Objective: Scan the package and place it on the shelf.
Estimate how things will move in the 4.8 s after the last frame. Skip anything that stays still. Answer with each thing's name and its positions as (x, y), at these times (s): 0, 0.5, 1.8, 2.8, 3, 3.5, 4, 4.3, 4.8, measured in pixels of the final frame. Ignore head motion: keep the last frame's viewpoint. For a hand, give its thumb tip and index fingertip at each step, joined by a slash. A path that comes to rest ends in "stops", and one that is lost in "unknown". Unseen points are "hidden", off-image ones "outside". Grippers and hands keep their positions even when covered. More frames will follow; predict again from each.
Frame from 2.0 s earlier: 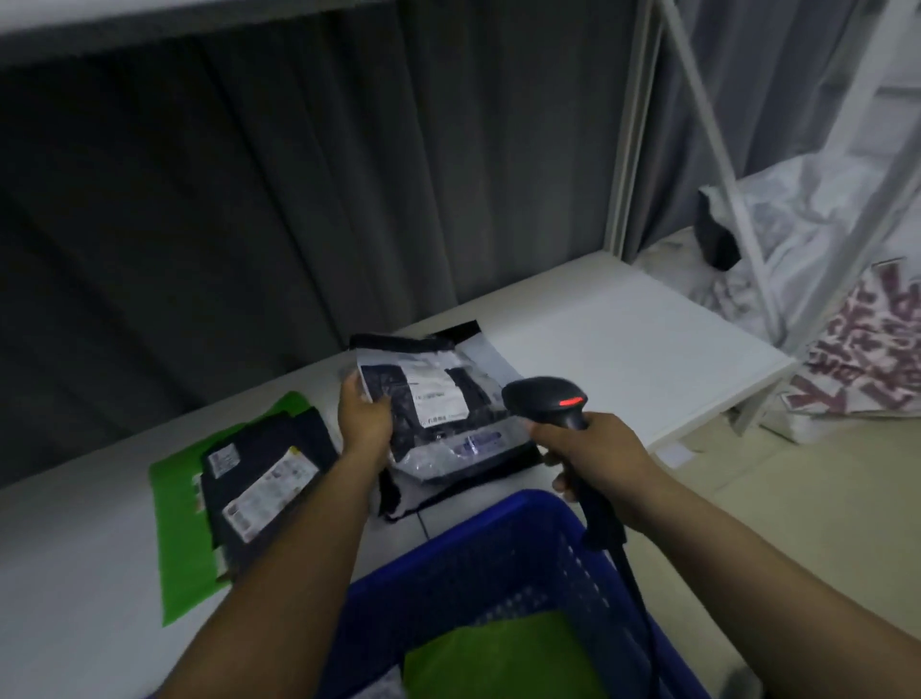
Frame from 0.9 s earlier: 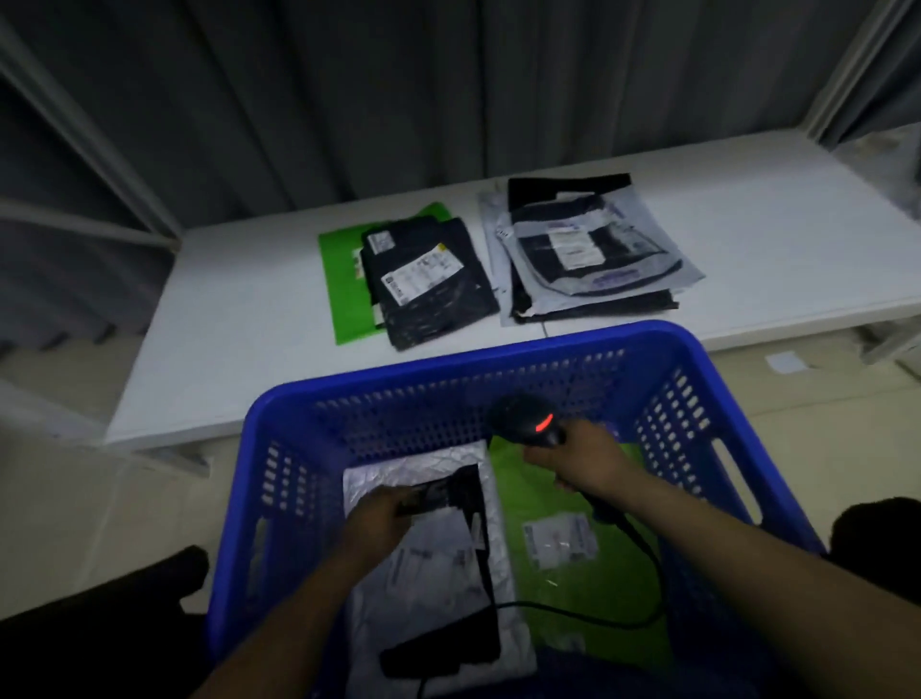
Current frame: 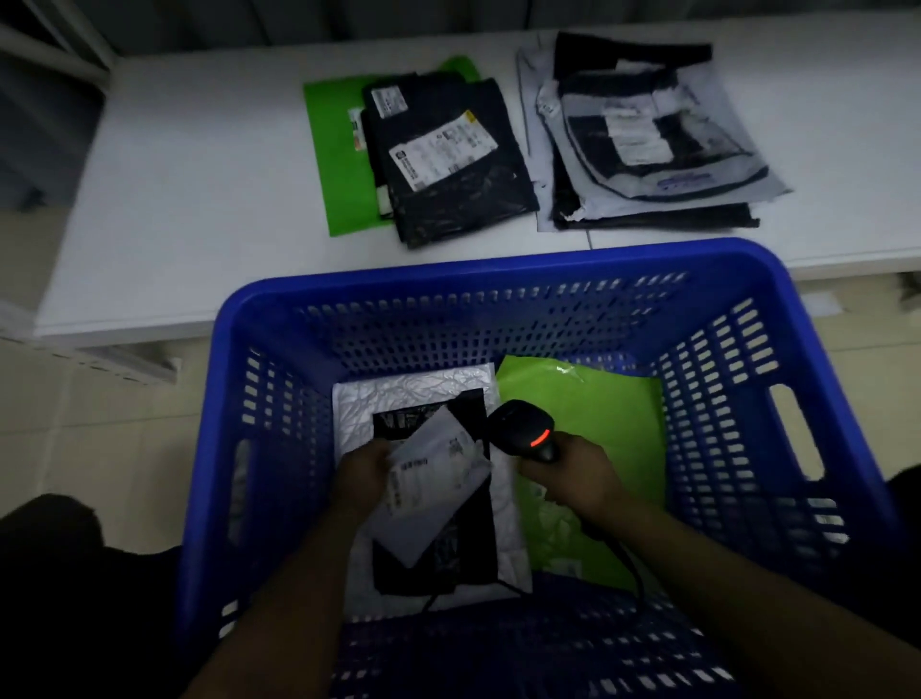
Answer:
black barcode scanner: (525, 434) (575, 466) (606, 347) (636, 242) (585, 323) (524, 436) (507, 443) (527, 434) (608, 445)
small pale gray mailer: (429, 483) (431, 430) (454, 340) (452, 148) stops
black mailer with white label: (452, 540) (452, 540) (452, 540) (452, 540) (452, 540) (452, 540) (425, 489) (438, 491) (415, 579)
left hand: (395, 452)/(398, 464) (353, 424)/(369, 431) (362, 339)/(383, 332) (433, 226)/(421, 205) (429, 303)/(428, 271) (405, 476)/(377, 448) (410, 467)/(386, 443) (420, 449)/(421, 440) (363, 372)/(380, 353)
right hand: (516, 464)/(533, 468) (568, 509)/(593, 503) (586, 394)/(608, 393) (616, 268)/(634, 284) (569, 351)/(594, 360) (513, 464)/(530, 468) (492, 472)/(509, 477) (511, 465)/(527, 464) (577, 481)/(588, 483)

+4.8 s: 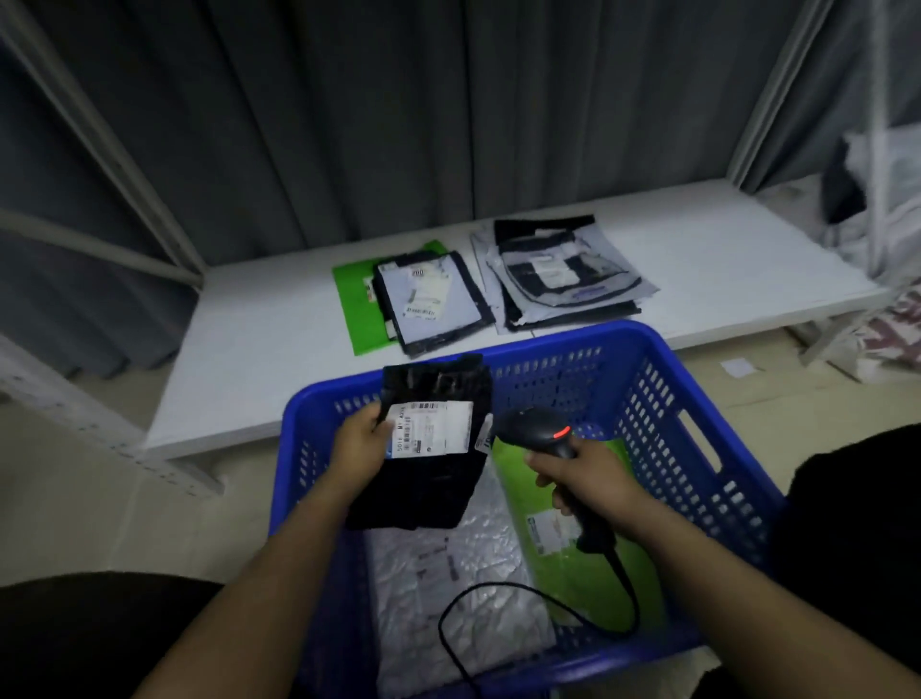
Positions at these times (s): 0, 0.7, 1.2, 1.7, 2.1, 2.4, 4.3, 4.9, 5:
black barcode scanner: (543, 435) (533, 373) (536, 359) (614, 278) (577, 254) (562, 271) (495, 501) (525, 455) (533, 441)
black mailer with white label: (424, 447) (397, 405) (412, 402) (456, 353) (454, 293) (442, 307) (443, 296) stops
white bubble mailer: (453, 576) (453, 576) (453, 576) (453, 576) (453, 576) (453, 576) (449, 549) (477, 513) (476, 507)
left hand: (386, 425)/(396, 414) (333, 389)/(342, 378) (352, 385)/(360, 377) (413, 302)/(424, 299) (410, 248)/(412, 251) (430, 296)/(406, 269) (411, 585)/(371, 579) (432, 521)/(434, 493) (430, 506)/(440, 478)
right hand: (526, 458)/(538, 467) (511, 407)/(546, 429) (517, 396)/(553, 411) (592, 296)/(611, 312) (561, 264)/(569, 286) (547, 283)/(561, 299) (489, 525)/(506, 527) (516, 481)/(532, 488) (524, 466)/(539, 475)

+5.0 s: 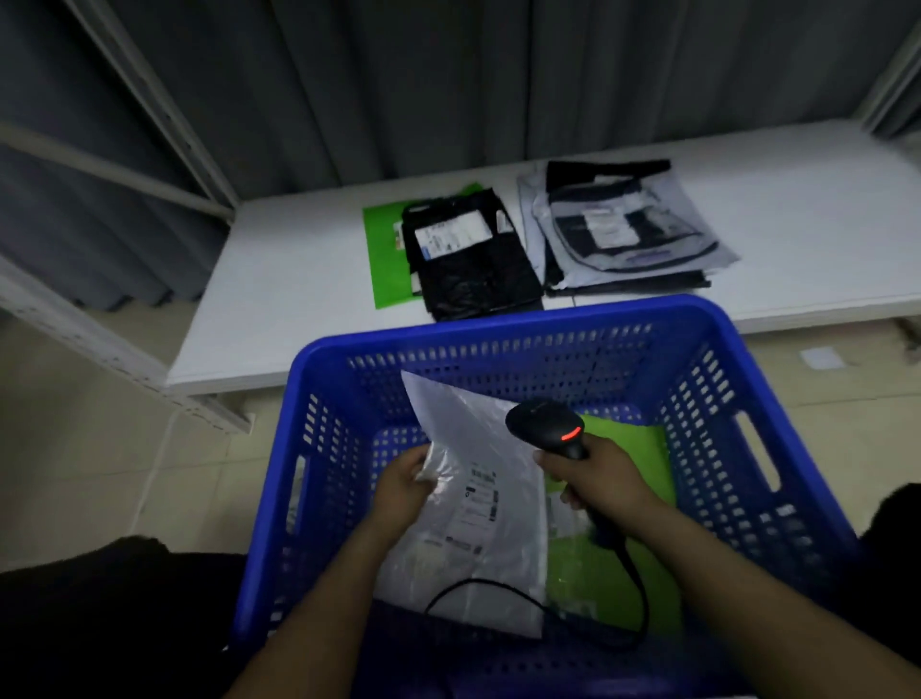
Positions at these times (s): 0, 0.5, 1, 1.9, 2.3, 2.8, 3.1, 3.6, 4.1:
black barcode scanner: (551, 431) (581, 390) (600, 363) (659, 279) (821, 140) (811, 189) (776, 204) (645, 351) (632, 441)
white bubble mailer: (471, 504) (433, 421) (359, 288) (453, 284) (608, 190) (629, 217) (627, 231) (640, 225) (640, 225)
lime green mailer: (612, 530) (612, 530) (612, 530) (612, 530) (612, 530) (612, 530) (612, 530) (612, 530) (580, 508)
left hand: (433, 482)/(447, 454) (342, 373)/(324, 329) (295, 314)/(267, 264) (386, 255)/(371, 203) (560, 118)/(552, 59) (576, 187)/(575, 171) (605, 228)/(575, 209) (538, 393)/(539, 367) (532, 465)/(501, 453)
right hand: (537, 459)/(553, 470) (558, 416)/(566, 441) (571, 386)/(572, 421) (630, 307)/(641, 334) (783, 162)/(781, 189) (788, 205)/(790, 226) (756, 228)/(774, 241) (625, 375)/(649, 382) (617, 461)/(632, 469)

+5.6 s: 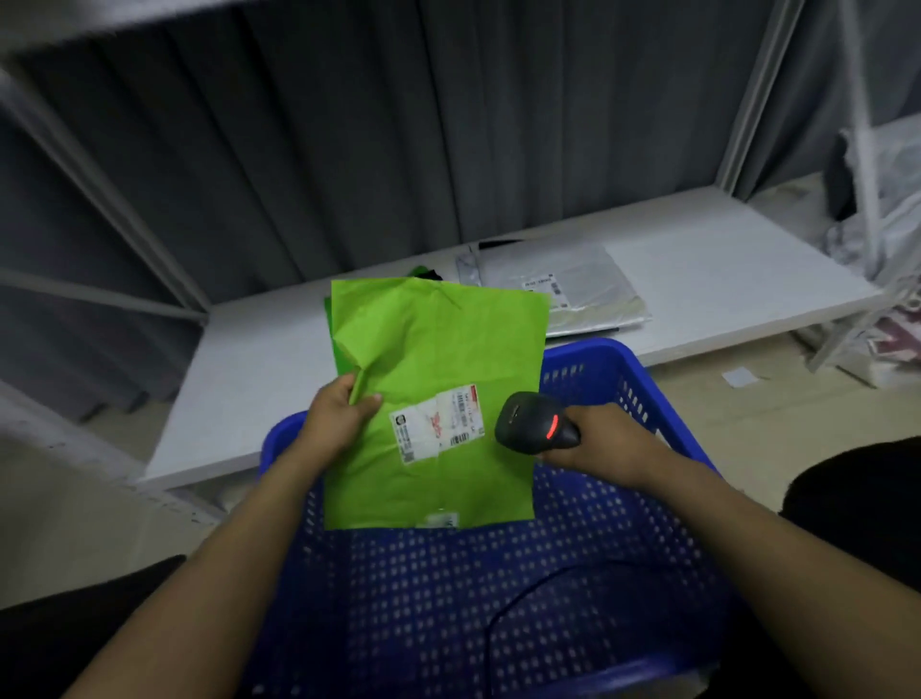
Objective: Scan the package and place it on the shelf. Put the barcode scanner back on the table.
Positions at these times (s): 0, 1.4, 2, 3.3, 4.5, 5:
black barcode scanner: (535, 425) (531, 337) (657, 226) (647, 294) outside outside
lime green mailer: (435, 404) (395, 358) (538, 254) (581, 239) hidden hidden
left hand: (377, 397)/(379, 384) (335, 347)/(331, 335) (495, 247)/(487, 243) (531, 333)/(516, 316) outside outside
right hand: (540, 456)/(563, 445) (518, 364)/(540, 373) (635, 237)/(642, 252) (629, 313)/(647, 327) outside outside

